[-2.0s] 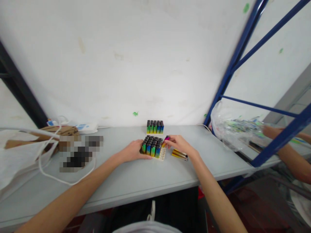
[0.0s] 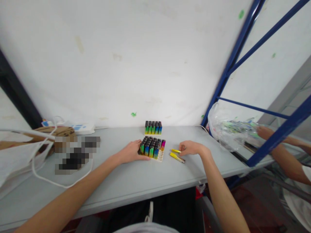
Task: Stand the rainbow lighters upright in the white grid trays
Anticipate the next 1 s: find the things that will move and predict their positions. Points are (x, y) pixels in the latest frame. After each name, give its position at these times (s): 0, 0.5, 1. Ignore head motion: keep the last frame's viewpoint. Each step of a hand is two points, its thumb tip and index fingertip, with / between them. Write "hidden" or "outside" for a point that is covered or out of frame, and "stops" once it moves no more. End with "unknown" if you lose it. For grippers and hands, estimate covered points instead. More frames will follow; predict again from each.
yellow rainbow lighter: (177, 151) (173, 133) (171, 130)
right hand: (181, 155)/(181, 152) (174, 132)/(173, 132) (170, 129)/(167, 133)

